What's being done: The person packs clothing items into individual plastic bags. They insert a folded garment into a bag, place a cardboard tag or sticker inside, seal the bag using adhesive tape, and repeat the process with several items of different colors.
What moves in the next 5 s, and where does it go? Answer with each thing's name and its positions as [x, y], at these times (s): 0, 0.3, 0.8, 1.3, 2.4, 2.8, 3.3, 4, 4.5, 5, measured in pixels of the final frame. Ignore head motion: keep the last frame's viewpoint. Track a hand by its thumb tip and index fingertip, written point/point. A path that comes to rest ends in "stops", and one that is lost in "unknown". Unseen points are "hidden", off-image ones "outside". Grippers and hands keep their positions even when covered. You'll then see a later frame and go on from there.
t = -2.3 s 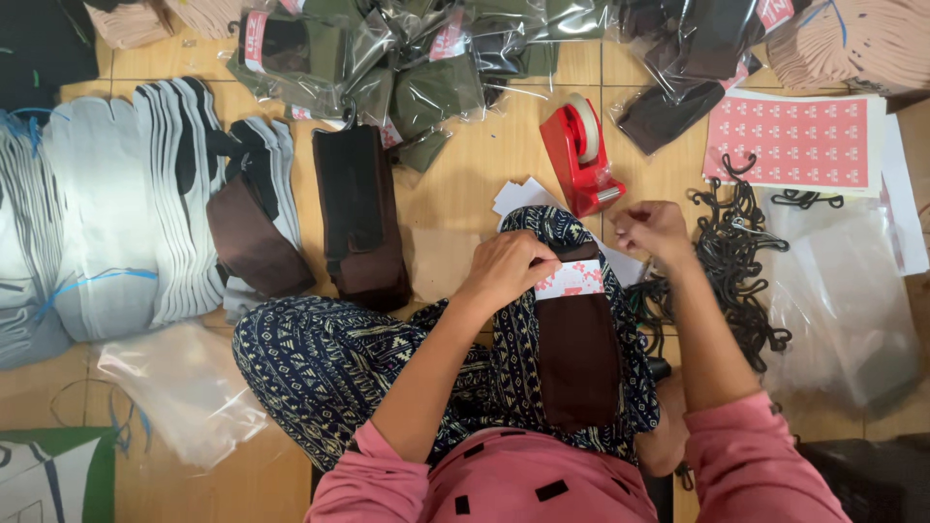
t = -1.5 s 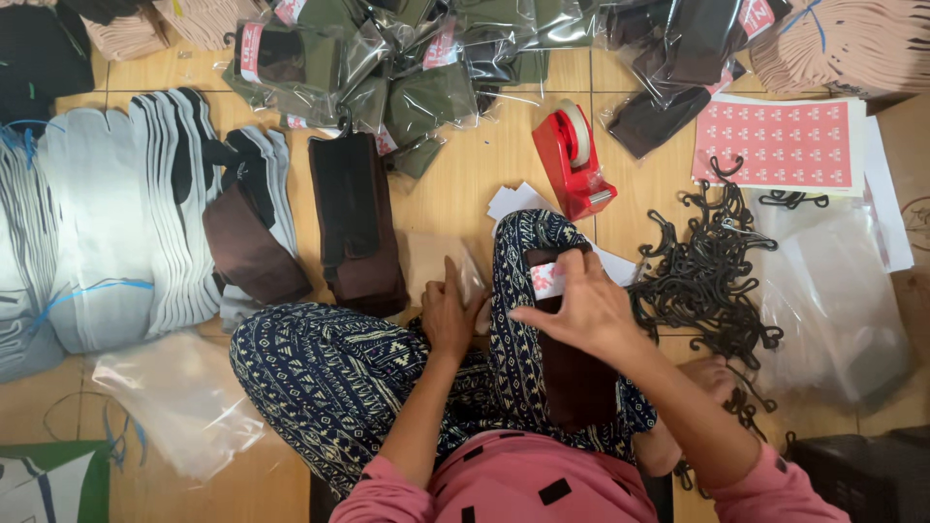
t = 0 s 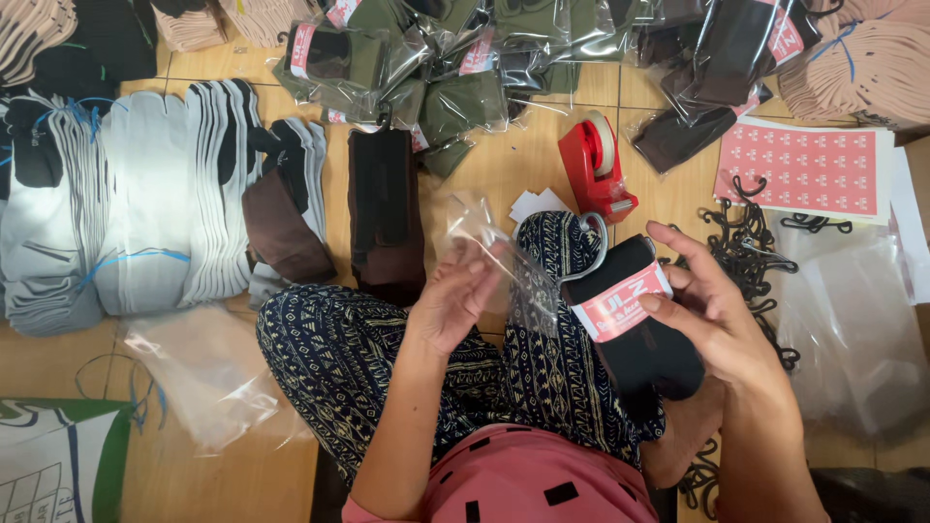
brown and black socks with pink label: [636, 323] [657, 308] [626, 320] [609, 319] [556, 270] [530, 245] [646, 315] [606, 313] [582, 215] [609, 308]
clear plastic bag: [497, 264] [518, 252] [500, 222] [501, 200] [508, 224] [522, 236] [641, 302] [601, 300] [565, 215] [615, 302]
left hand: [483, 270]/[465, 245] [516, 275]/[491, 214] [543, 267]/[470, 205] [556, 274]/[526, 208] [571, 281]/[550, 256] [587, 302]/[571, 278] [592, 298]/[537, 224] [565, 238]/[562, 231] [439, 248]/[446, 231] [543, 228]/[543, 169]
right hand: [645, 300]/[648, 231] [667, 285]/[689, 217] [630, 290]/[653, 216] [610, 293]/[634, 220] [583, 305]/[605, 263] [579, 300]/[600, 254] [623, 206]/[626, 197] [594, 227]/[596, 222] [638, 275]/[631, 257] [646, 275]/[658, 203]

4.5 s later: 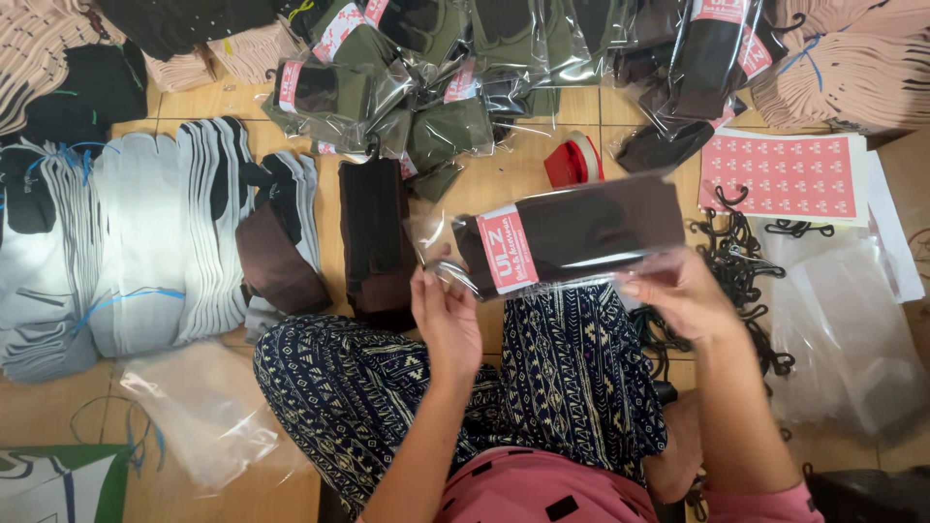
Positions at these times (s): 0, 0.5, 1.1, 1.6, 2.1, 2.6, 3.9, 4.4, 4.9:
brown and black socks with pink label: [570, 235] [600, 327] [541, 231] [558, 246] [573, 258] [573, 264] [696, 152] stops
clear plastic bag: [552, 237] [603, 321] [542, 238] [557, 251] [573, 263] [573, 264] [696, 152] stops
stack of brown socks with hooks: [375, 241] [375, 241] [375, 241] [375, 241] [375, 241] [375, 241] [565, 302] [586, 382] [585, 387]
left hand: [432, 274]/[438, 257] [528, 256]/[527, 197] [528, 289]/[522, 308] [532, 290]/[524, 305] [544, 291]/[530, 303] [541, 278]/[533, 299] [543, 335]/[439, 227] [587, 391]/[507, 307] [552, 316]/[539, 291]
right hand: [628, 291]/[620, 274] [633, 295]/[640, 225] [581, 297]/[591, 303] [611, 238]/[607, 239] [556, 302]/[573, 291] [553, 339]/[555, 245] [585, 254]/[594, 224] [608, 279]/[610, 266] [665, 240]/[660, 252]

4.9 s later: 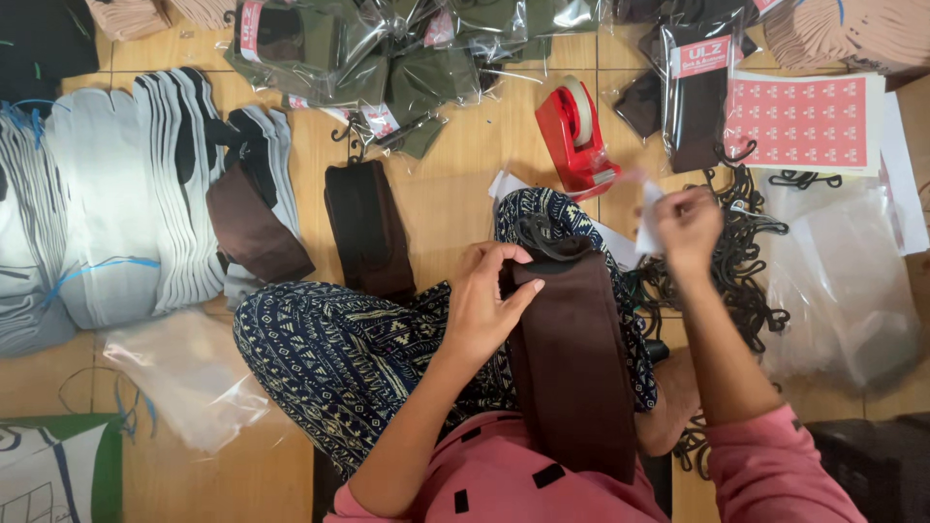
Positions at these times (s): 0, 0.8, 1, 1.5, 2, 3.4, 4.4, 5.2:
stack of brown socks with hooks: [573, 356] [552, 392] stops
brown and black socks with hook: [573, 356] [575, 359] [578, 360] [584, 351] [591, 347] [599, 350] [575, 260] [634, 283]
pink and white paper label: [650, 218] [564, 295] [569, 291] [573, 285] [577, 281] [564, 283] [578, 209] [632, 275]
clear plastic bag: hidden hidden hidden hidden hidden [452, 192] [528, 306] [475, 221]
left hand: [539, 284]/[526, 257] [522, 280]/[541, 280] [549, 271]/[539, 277] [556, 261]/[549, 272] [555, 266]/[540, 278] [495, 212]/[502, 196] [516, 276]/[498, 272] [496, 257]/[463, 195]
right hand: [662, 197]/[656, 211] [617, 302]/[592, 273] [604, 282]/[593, 278] [592, 271]/[579, 267] [591, 164]/[607, 155] [549, 310]/[584, 275] [594, 221]/[613, 161] [660, 279]/[668, 200]

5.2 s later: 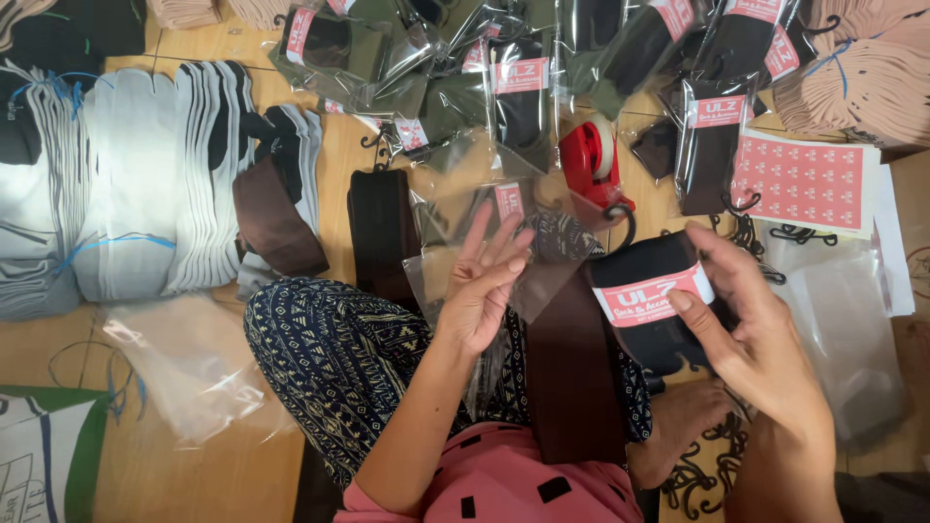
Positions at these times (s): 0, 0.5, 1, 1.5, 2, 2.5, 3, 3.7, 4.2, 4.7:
brown and black socks with hook: [654, 302] [645, 328] [574, 293] [545, 241] [497, 223] [664, 305] [629, 307] [614, 315] [565, 175] [603, 174]
pink and white paper label: [652, 295] [626, 305] [543, 255] [509, 196] [451, 188] [642, 274] [609, 313] [610, 327] [491, 197] [514, 255]
clear plastic bag: [501, 232] [532, 225] [488, 186] [506, 203] [490, 219] [654, 294] [619, 297] [606, 303] [547, 177] [615, 162]
left hand: [518, 268]/[491, 208] [549, 269]/[503, 197] [531, 230]/[507, 206] [570, 254]/[550, 233] [576, 284]/[549, 270] [581, 278]/[539, 190] [577, 260]/[558, 244] [581, 265]/[561, 252] [404, 221]/[416, 216] [501, 183]/[474, 118]
right hand: [679, 300]/[691, 229] [641, 295]/[650, 218] [589, 304]/[603, 317] [595, 277]/[599, 252] [570, 307]/[569, 243] [627, 192]/[625, 185] [582, 254]/[587, 238] [574, 241]/[582, 237] [648, 261]/[663, 190] [675, 179]/[706, 138]

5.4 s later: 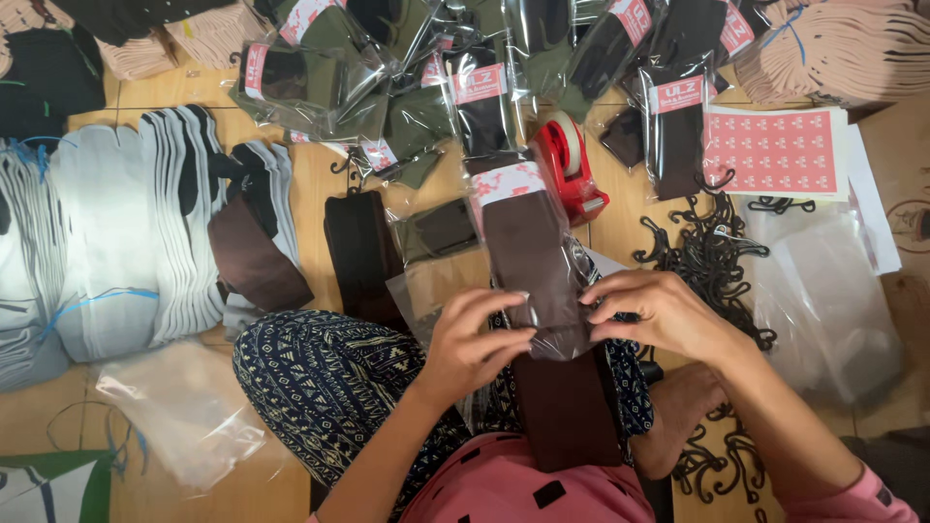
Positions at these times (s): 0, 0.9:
brown and black socks with hook: [529, 254] [543, 232]
pink and white paper label: [507, 183] [546, 179]
clear plastic bag: [529, 259] [544, 239]
left hand: [528, 343]/[534, 333] [511, 276]/[498, 292]
right hand: [589, 333]/[596, 330] [598, 213]/[590, 220]

